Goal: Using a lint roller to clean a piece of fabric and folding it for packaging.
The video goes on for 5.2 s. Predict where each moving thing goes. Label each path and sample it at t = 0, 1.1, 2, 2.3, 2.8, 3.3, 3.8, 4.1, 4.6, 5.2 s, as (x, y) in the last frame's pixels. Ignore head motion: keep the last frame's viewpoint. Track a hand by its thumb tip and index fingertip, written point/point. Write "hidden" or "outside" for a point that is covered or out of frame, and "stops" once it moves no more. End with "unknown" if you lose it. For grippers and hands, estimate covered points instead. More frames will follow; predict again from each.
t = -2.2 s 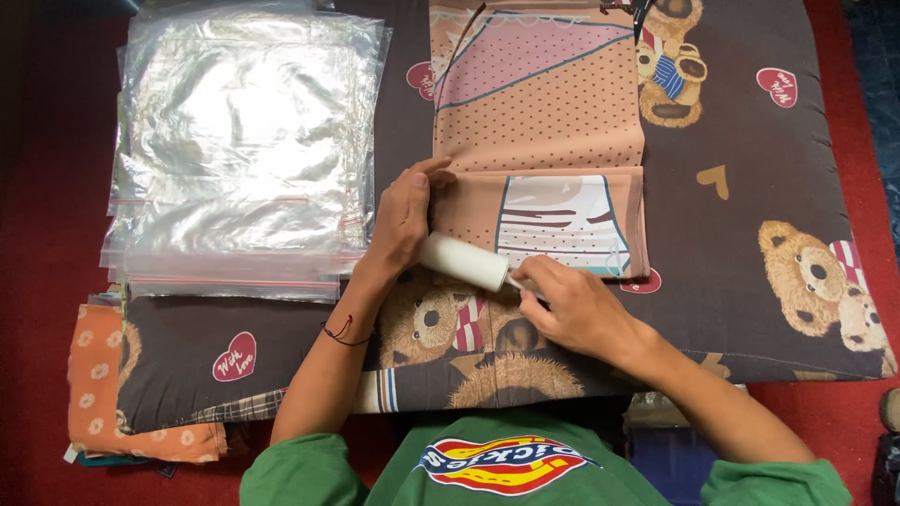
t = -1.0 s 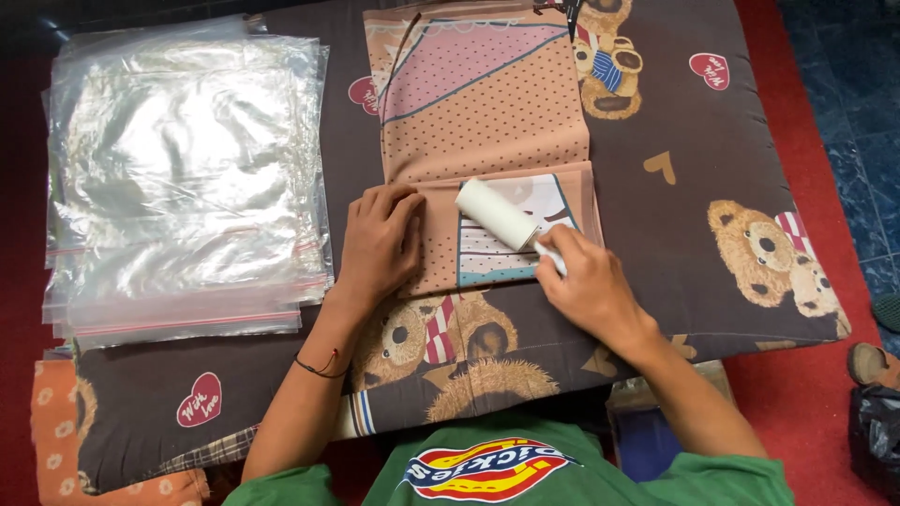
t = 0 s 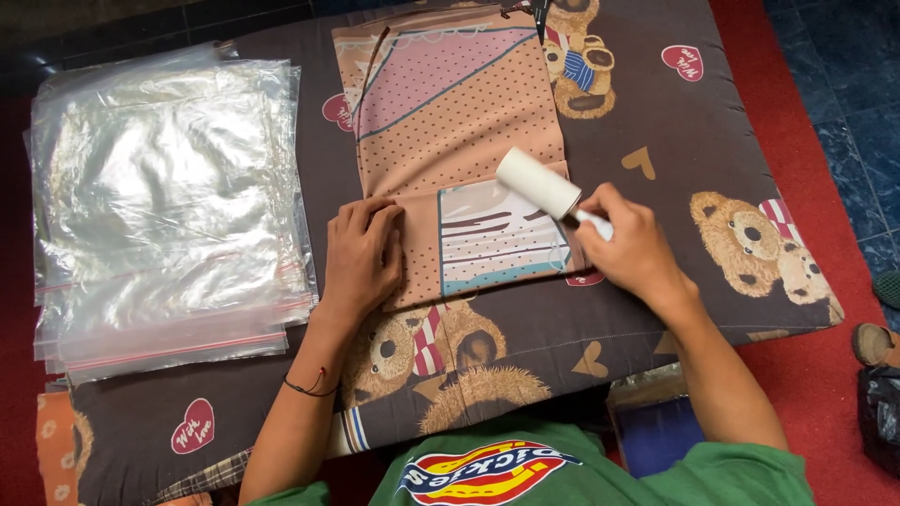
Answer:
white lint roller: (544, 187) (523, 75) (434, 97) (432, 12) (382, 99) (394, 15) (402, 253) (399, 302) (518, 262) (568, 210)
left hand: (392, 234)/(400, 213) (391, 229)/(396, 207) (389, 229)/(393, 200) (388, 228)/(393, 203) (390, 229)/(395, 202) (385, 226)/(386, 201) (313, 213)/(344, 181) (306, 210)/(351, 180) (392, 231)/(392, 211) (395, 232)/(399, 210)
right hand: (586, 228)/(586, 214) (569, 101)/(572, 91) (486, 105)/(481, 94) (476, 46)/(484, 34) (435, 108)/(431, 97) (434, 44)/(440, 36) (452, 278)/(455, 268) (448, 330)/(452, 317) (548, 315)/(555, 304) (585, 272)/(590, 262)

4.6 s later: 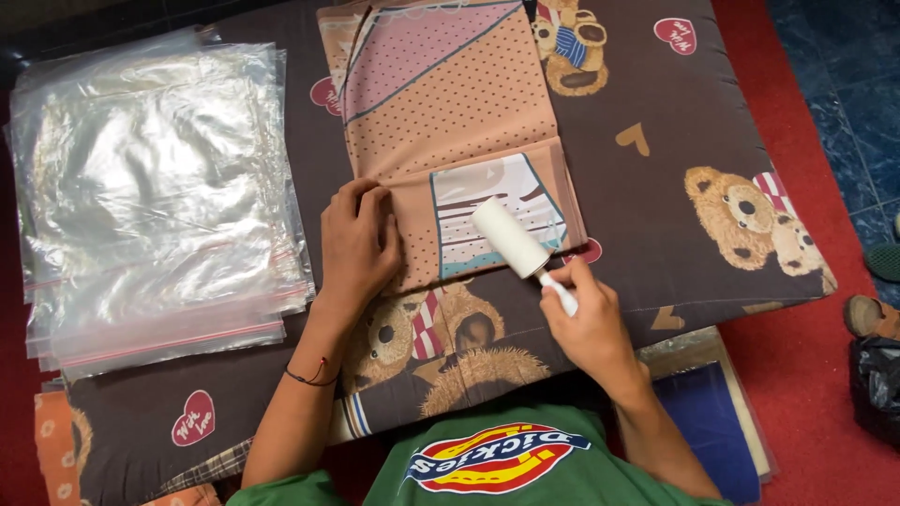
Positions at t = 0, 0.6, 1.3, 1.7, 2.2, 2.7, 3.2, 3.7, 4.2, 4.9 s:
white lint roller: (515, 242) (564, 187) (575, 161) (547, 226) (538, 273) (560, 314) (537, 188) (552, 46) (483, 174) (485, 4)
peach patterned fabric: (453, 143) (453, 143) (453, 143) (453, 143) (455, 138) (468, 194) (467, 184) stops
left hand: (387, 214)/(386, 194) (390, 216)/(393, 193) (392, 217)/(394, 191) (421, 288)/(414, 266) (396, 290)/(401, 282) (421, 355)/(426, 345) (404, 187)/(391, 148) (402, 184)/(385, 139) stops
right hand: (547, 294)/(554, 283) (582, 249)/(588, 239) (595, 217)/(604, 207) (583, 264)/(596, 248) (578, 250)/(576, 250) (597, 318)/(604, 305) (576, 192)/(590, 186) (588, 65)/(601, 59) (537, 174)/(537, 168) (533, 41)/(545, 31)

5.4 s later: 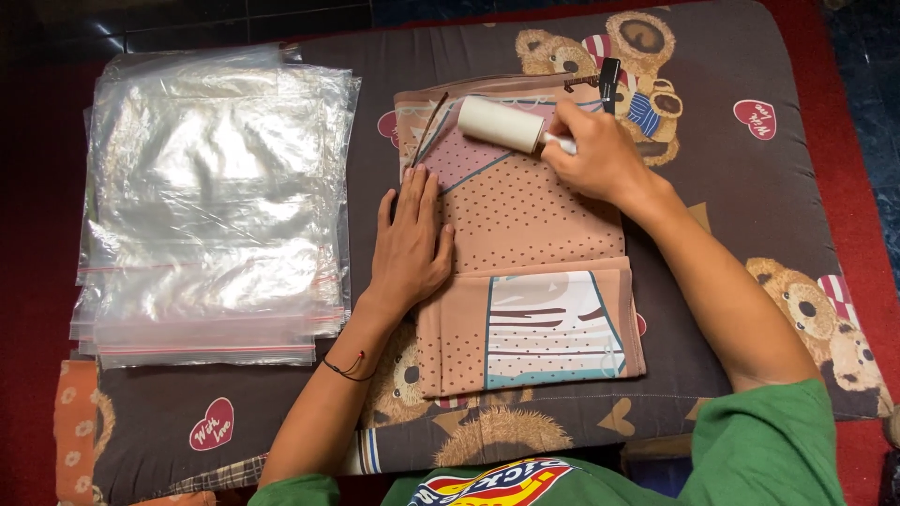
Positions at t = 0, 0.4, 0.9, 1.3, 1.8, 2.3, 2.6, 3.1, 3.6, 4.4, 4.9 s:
white lint roller: (508, 128) (462, 132) (454, 88) (444, 178) (429, 256) (465, 341) (419, 410) (551, 337) (666, 298) (653, 308) (607, 397)
left hand: (449, 226)/(436, 174) (448, 227)/(441, 179) (431, 219)/(429, 186) (365, 216)/(371, 169) (340, 241)/(372, 209) (449, 264)/(438, 283) (455, 277)/(442, 288) (445, 312)/(455, 295) (451, 322)/(462, 299) (456, 405)/(459, 379) (443, 390)/(443, 385)
right hand: (548, 148)/(557, 137) (507, 156)/(513, 143) (494, 116)/(500, 109) (485, 207)/(488, 196) (477, 303)/(476, 282) (505, 400)/(500, 385) (472, 454)/(471, 443) (582, 400)/(586, 384) (676, 363)/(691, 349) (665, 362)/(690, 356) (628, 373)/(640, 374)

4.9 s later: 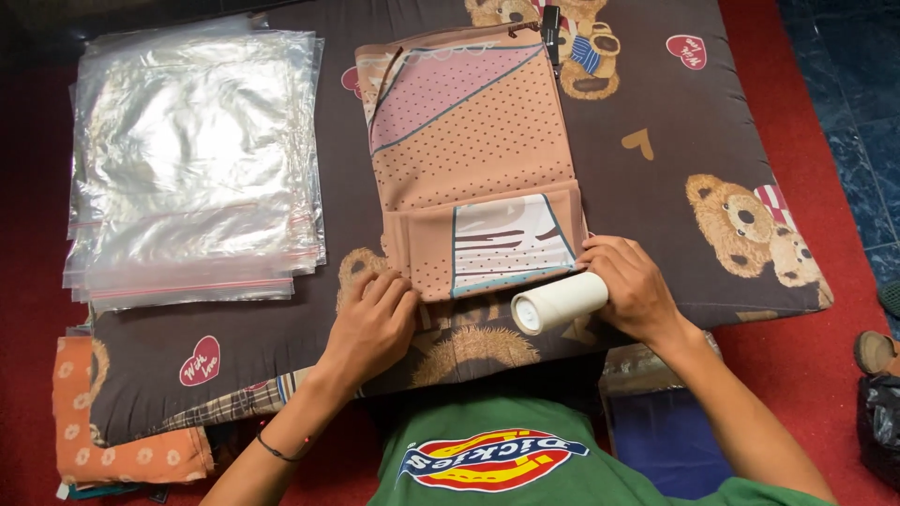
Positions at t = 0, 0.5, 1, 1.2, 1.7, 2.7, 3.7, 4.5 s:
white lint roller: (562, 302) (607, 323) (627, 154) (609, 84) (542, 83) (507, 184) (543, 217) (498, 225)
peach patterned fabric: (472, 162) (479, 215) (483, 198) (483, 189) (477, 183) (474, 175) stops
left hand: (409, 304)/(410, 300) (396, 341)/(388, 352) (385, 247)/(392, 237) (386, 182)/(388, 178) (386, 141)/(378, 144) (404, 161)/(405, 155) (400, 159)/(405, 151) (383, 139)/(394, 138)
right hand: (579, 277)/(590, 277) (627, 338)/(611, 318) (600, 214)/(597, 208) (587, 158)/(594, 148) (557, 131)/(569, 119) (539, 243)/(539, 224) (567, 277)/(572, 260) (531, 279)/(530, 266)

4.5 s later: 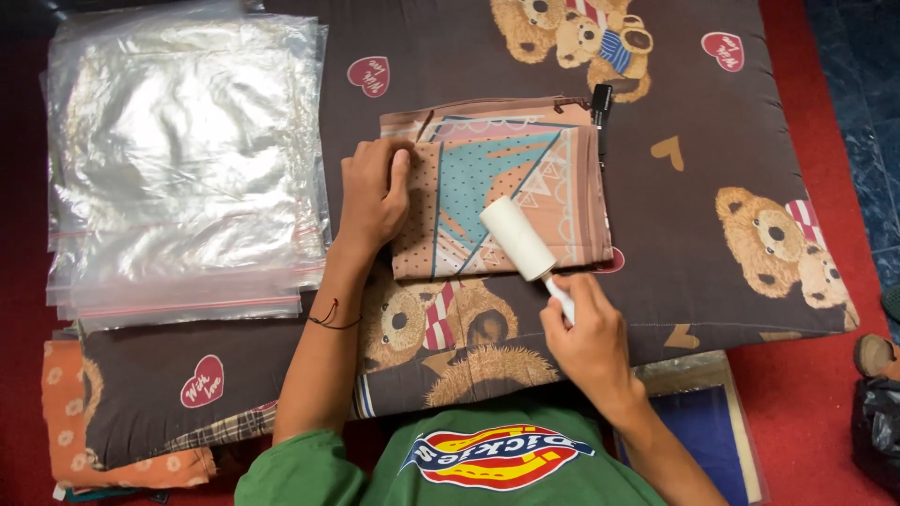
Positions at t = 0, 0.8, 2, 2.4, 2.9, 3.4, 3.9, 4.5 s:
white lint roller: (522, 243) (448, 229) (472, 145) (495, 187) (613, 124) (563, 222) (585, 227) (636, 200)
left hand: (401, 152)/(413, 150) (360, 143)/(408, 149) (392, 153)/(403, 151) (404, 170)/(414, 160) stops
right hand: (555, 301)/(555, 288) (500, 267)/(492, 256) (520, 205)/(519, 183) (533, 243)/(533, 224) (630, 193)/(639, 175) (593, 281)/(596, 264) (615, 294)/(620, 278) (653, 267)/(661, 253)

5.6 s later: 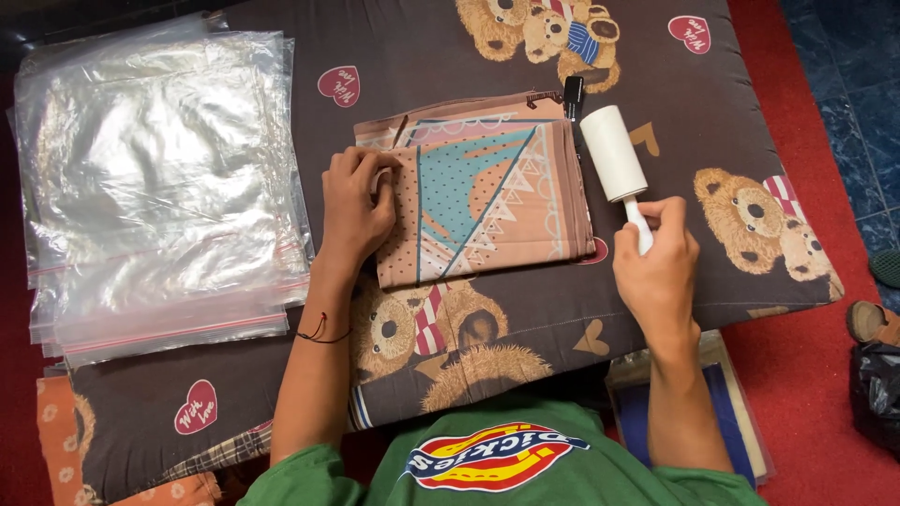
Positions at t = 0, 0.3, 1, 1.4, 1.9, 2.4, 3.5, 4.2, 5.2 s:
white lint roller: (615, 159) (527, 254) (531, 181) (424, 275) (415, 243) (395, 203) (532, 115) (503, 47) (477, 57)
left hand: (384, 176)/(397, 172) (384, 175)/(396, 171) (359, 159)/(380, 141) (336, 160)/(371, 138) (310, 158)/(365, 141) (264, 168)/(311, 147) (385, 178)/(393, 161) (380, 149)/(384, 98) (376, 143)/(379, 128)
right hand: (636, 229)/(642, 213) (569, 315)/(570, 297) (566, 246)/(569, 230) (479, 316)/(470, 308) (475, 270)/(470, 255) (458, 203)/(448, 192) (562, 172)/(567, 158) (539, 116)/(544, 72) (534, 121)/(531, 104)

